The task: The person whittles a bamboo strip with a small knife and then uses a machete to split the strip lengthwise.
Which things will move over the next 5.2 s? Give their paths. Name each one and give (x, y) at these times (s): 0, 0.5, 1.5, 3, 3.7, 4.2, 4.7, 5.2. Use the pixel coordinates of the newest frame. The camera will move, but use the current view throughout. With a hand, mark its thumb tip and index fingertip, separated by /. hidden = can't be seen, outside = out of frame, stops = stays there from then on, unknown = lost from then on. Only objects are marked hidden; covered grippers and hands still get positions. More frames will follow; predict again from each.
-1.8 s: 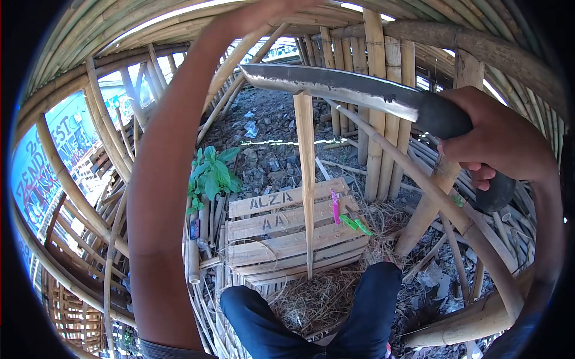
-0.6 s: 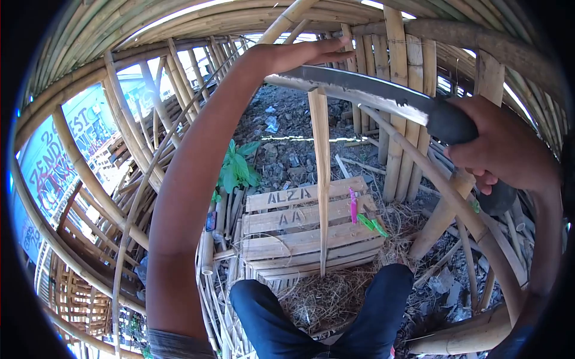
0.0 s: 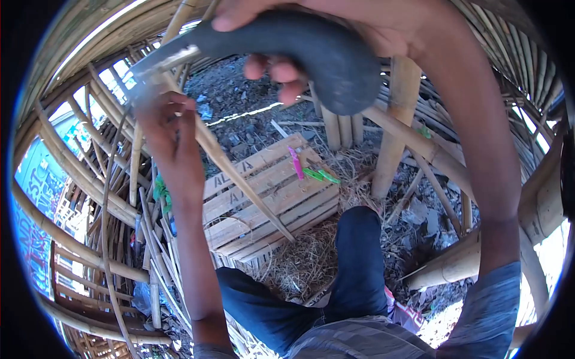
machete with black handle: (202, 42) (176, 69) (178, 103) (253, 29) (264, 28) (264, 26) (286, 51) (271, 54)
long flat bamboo strip: (229, 171) (219, 177) (221, 191) (261, 132) (260, 134) (210, 139) (218, 123) (212, 146)
left hand: (187, 101)/(166, 81) (151, 93)/(127, 68) (124, 113)/(108, 84) (246, 145)/(264, 159) (246, 145)/(265, 159) (158, 59)/(174, 39) (238, 13)/(257, 20) (213, 19)/(233, 22)
right hand: (225, 8)/(239, 36) outside/(193, 30) (175, 9)/(187, 39) (338, 41)/(319, 3) (334, 65)/(331, 41) (341, 63)/(333, 43) (344, 84)/(339, 68) (337, 94)/(324, 74)

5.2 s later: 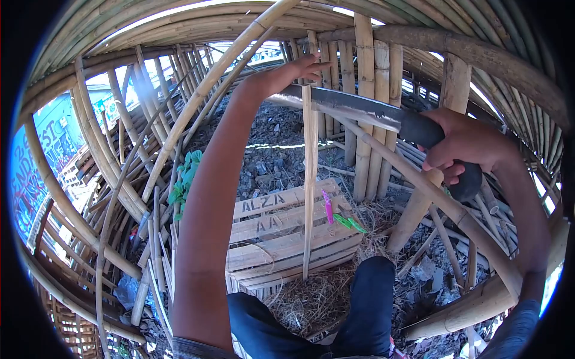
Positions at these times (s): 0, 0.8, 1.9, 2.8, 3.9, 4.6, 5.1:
machete with black handle: (373, 112) (381, 107) (345, 139) (378, 126) (370, 130) (363, 121) (345, 166)
long flat bamboo strip: (310, 180) (310, 188) (302, 176) (320, 172) (321, 177) (320, 167) (310, 172)
left hand: (322, 57)/(327, 63) (308, 9)/(322, 19) (313, 71)/(315, 72) (322, 95)/(323, 91) (320, 83)/(321, 81) (315, 62)/(317, 67) (306, 102)/(314, 108)
right hand: (430, 165)/(415, 144) (431, 148)/(436, 136) (393, 189)/(390, 164) (426, 166)/(418, 143) (405, 171)/(414, 148) (407, 149)/(405, 131) (391, 198)/(397, 185)

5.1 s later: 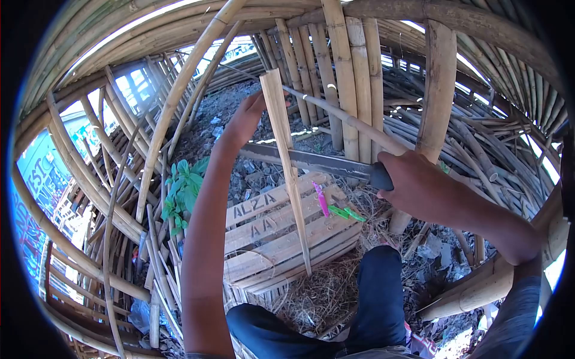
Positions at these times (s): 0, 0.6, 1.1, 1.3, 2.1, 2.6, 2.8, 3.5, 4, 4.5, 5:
machete with black handle: (328, 164) (339, 164) (321, 164) (315, 177) (320, 203) (325, 203) (322, 206) (318, 224) (323, 221) (315, 235) (312, 245)
long flat bamboo strip: (289, 175) (293, 175) (283, 182) (280, 182) (298, 184) (283, 186) (277, 191) (286, 185) (286, 182) (277, 185) (291, 181)
left hand: (275, 95)/(286, 100) (278, 105)/(284, 107) (269, 105)/(275, 110) (267, 112)/(273, 114) (279, 165)/(282, 161) (271, 174)/(276, 168) (269, 177)/(276, 171) (279, 193)/(280, 184) (278, 188)/(281, 181) (277, 193)/(278, 186) (271, 189)/(286, 182)
right hand: (387, 194)/(392, 177) (394, 198)/(390, 185) (384, 185)/(381, 176) (381, 200)/(379, 190) (372, 227)/(373, 215) (365, 233)/(362, 224) (363, 237)/(362, 229) (360, 243)/(359, 233) (353, 249)/(352, 242) (349, 254)/(348, 242) (345, 267)/(349, 256)

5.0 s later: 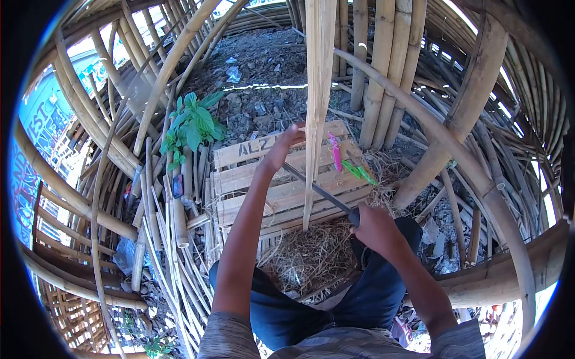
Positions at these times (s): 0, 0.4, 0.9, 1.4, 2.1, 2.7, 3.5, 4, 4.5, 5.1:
machete with black handle: (325, 196) (321, 210) (330, 207) (337, 195) (332, 193) (330, 192) (339, 194) (337, 187) (334, 191) (332, 199)
long flat bamboo strip: (315, 121) (299, 114) (316, 122) (311, 123) (322, 120) (326, 115) (320, 120) (313, 123) (322, 115) (325, 112)
left hand: (293, 125)/(308, 123) (273, 63)/(327, 56) (329, 59)/(330, 42) (299, 81)/(291, 61) (306, 146)/(297, 153) (308, 143)/(295, 153) (308, 143)/(300, 144) (307, 148)/(308, 145) (289, 118)/(301, 114) (337, 113)/(337, 95)
right hand: (355, 228)/(361, 217) (344, 244)/(355, 232) (348, 242)/(351, 234) (357, 230)/(363, 226) (354, 222)/(367, 216) (350, 224)/(360, 220) (356, 230)/(362, 228) (360, 222)/(366, 216) (349, 227)/(363, 225) (337, 228)/(346, 230)

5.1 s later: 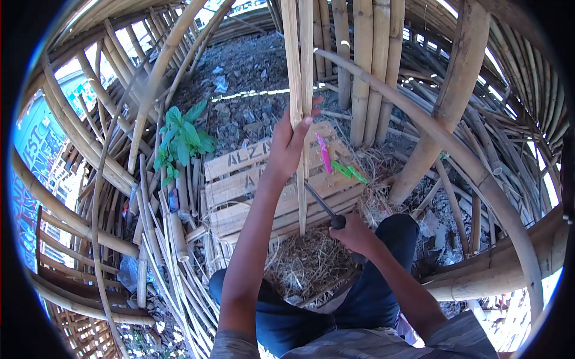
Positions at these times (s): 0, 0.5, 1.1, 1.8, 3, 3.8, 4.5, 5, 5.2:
machete with black handle: (322, 203) (321, 196) (310, 219) (318, 220) (315, 222) (324, 224) (324, 214) (321, 216) (326, 216)
long flat bamboo strip: (300, 117) (316, 121) (266, 129) (269, 138) (283, 135) (322, 131) (321, 126) (322, 130) (325, 134)
left hand: (312, 116)/(312, 97) (269, 59)/(277, 30) (289, 127)/(293, 106) (300, 162)/(307, 146) (300, 177)/(307, 163) (306, 178)/(312, 169) (302, 169)/(298, 175) (304, 174)/(294, 180) (310, 173)/(300, 177)
right hand: (329, 232)/(338, 232) (338, 236)/(343, 237) (324, 245)/(330, 244) (334, 252)/(344, 248) (326, 246)/(337, 239) (342, 258)/(350, 258) (347, 243)/(356, 230) (341, 247)/(350, 243) (347, 247)/(354, 246)

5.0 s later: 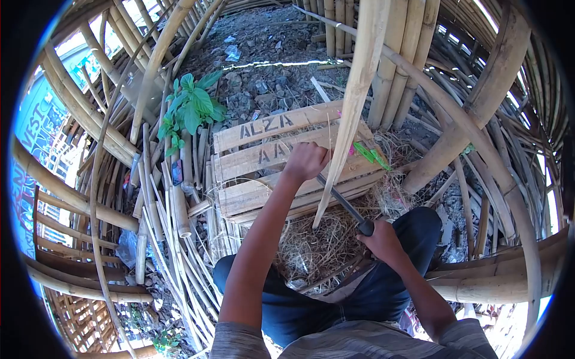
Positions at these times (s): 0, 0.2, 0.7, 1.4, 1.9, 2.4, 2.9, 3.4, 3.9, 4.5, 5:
machete with black handle: (343, 202) (349, 203) (342, 197) (343, 191) (346, 189) (334, 196) (338, 200) (339, 203) (342, 194) (344, 193) (345, 187)
long flat bamboo strip: (352, 108) (355, 113) (330, 104) (344, 106) (345, 96) (290, 96) (292, 94) (293, 101) (308, 105) (328, 105) (333, 107)
left hand: (328, 154)/(316, 159) (334, 153)/(323, 156) (318, 159)/(310, 162) (323, 157)/(312, 165) (324, 157)/(318, 158) (297, 153)/(298, 148) (323, 155)/(314, 145) (323, 151)/(318, 145) (302, 154)/(299, 151) (307, 175)/(298, 170) (307, 170)/(301, 170)
right hand: (360, 237)/(370, 234) (366, 238)/(373, 237) (361, 226)/(372, 217) (359, 196)/(375, 211) (362, 204)/(367, 209) (354, 224)/(366, 217) (355, 222)/(369, 222) (360, 229)/(370, 224) (363, 226)/(373, 218) (374, 218)/(379, 211) (384, 210)/(389, 207)

